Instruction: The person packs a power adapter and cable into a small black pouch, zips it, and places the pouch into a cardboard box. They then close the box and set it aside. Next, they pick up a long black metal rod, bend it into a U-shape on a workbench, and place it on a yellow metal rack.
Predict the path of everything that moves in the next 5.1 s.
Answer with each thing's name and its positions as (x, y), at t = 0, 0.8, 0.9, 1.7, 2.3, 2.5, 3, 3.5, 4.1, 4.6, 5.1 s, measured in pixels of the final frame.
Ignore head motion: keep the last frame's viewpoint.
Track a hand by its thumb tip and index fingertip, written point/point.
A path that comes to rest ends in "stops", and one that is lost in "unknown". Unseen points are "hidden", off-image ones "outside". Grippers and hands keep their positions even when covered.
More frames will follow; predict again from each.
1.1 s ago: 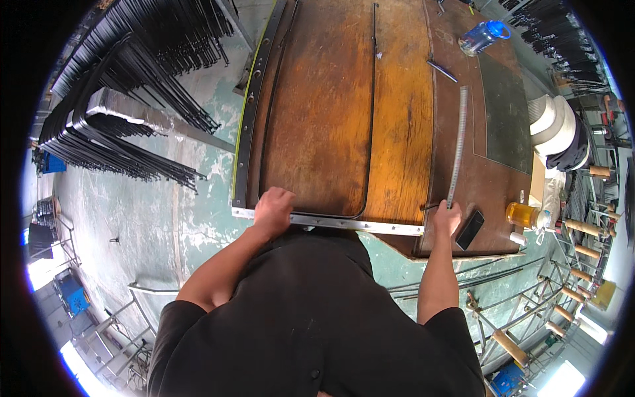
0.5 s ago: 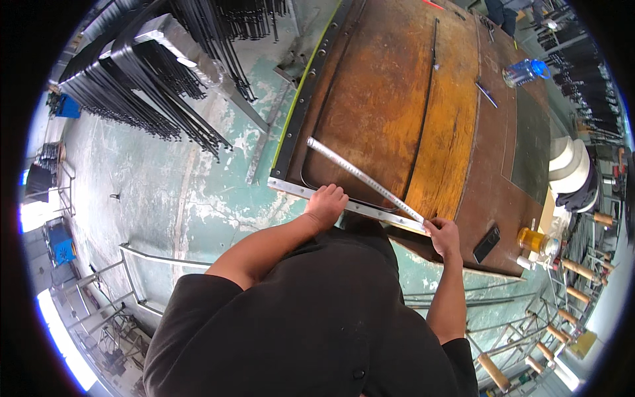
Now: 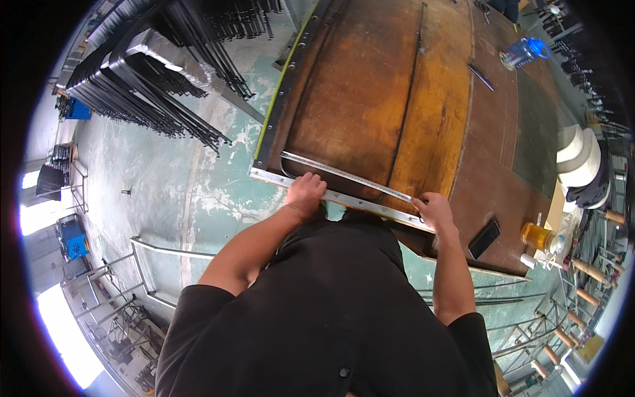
green tape measure with extended blade: (363, 182) (390, 148) (387, 159) (363, 171) (364, 172) (365, 172) (429, 127) (478, 175) (478, 175) hidden hidden
black U-shaped metal rod: (331, 191) (330, 188) (330, 188) (331, 190) (328, 190) (328, 191) (330, 191) (329, 189) (336, 194) (194, 275) hidden
left hand: (318, 193)/(320, 190) (315, 192)/(317, 190) (315, 192)/(318, 190) (317, 191)/(321, 189) (315, 194)/(317, 191) (317, 193)/(317, 191) (314, 196)/(318, 190) (316, 193)/(318, 187) (316, 196)/(315, 190) (166, 312)/(152, 316) unknown
right hand: (414, 201)/(421, 204) (431, 186)/(434, 189) (432, 189)/(436, 191) (420, 187)/(427, 192) (416, 187)/(422, 194) (417, 187)/(423, 195) (450, 187)/(451, 194) (423, 186)/(432, 182) (392, 172)/(396, 163) (162, 238)/(192, 232) unknown

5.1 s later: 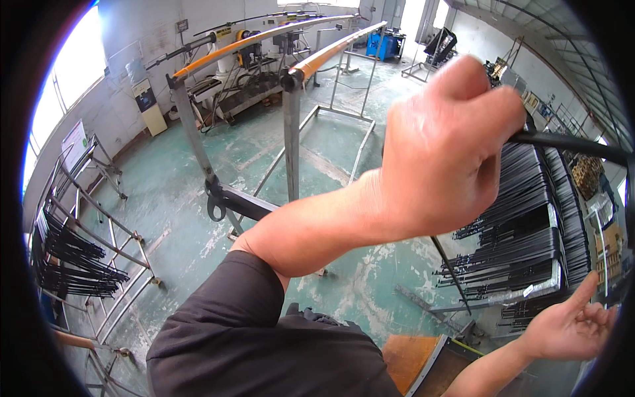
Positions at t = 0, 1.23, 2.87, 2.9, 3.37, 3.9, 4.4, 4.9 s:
black U-shaped metal rod: (546, 140) outside (411, 16) (406, 17) (344, 40) stops
metal rack with yellow rails: (293, 139) (293, 139) (310, 77) (310, 75) (315, 67) (320, 62) (327, 56) (325, 56)
left hand: (475, 131)/(488, 134) (258, 57)/(255, 49) (297, 106)/(282, 103) (298, 106)/(282, 102) (298, 108)/(283, 103) (292, 111)/(280, 105) (287, 113)/(274, 111) (287, 112)/(274, 111)
right hand: (595, 280)/(605, 291) (462, 35)/(444, 47) (412, 29)/(406, 34) (401, 42)/(397, 46) (375, 94)/(367, 95) (335, 57)/(330, 51) (333, 49)/(336, 43) (331, 48)/(335, 47)

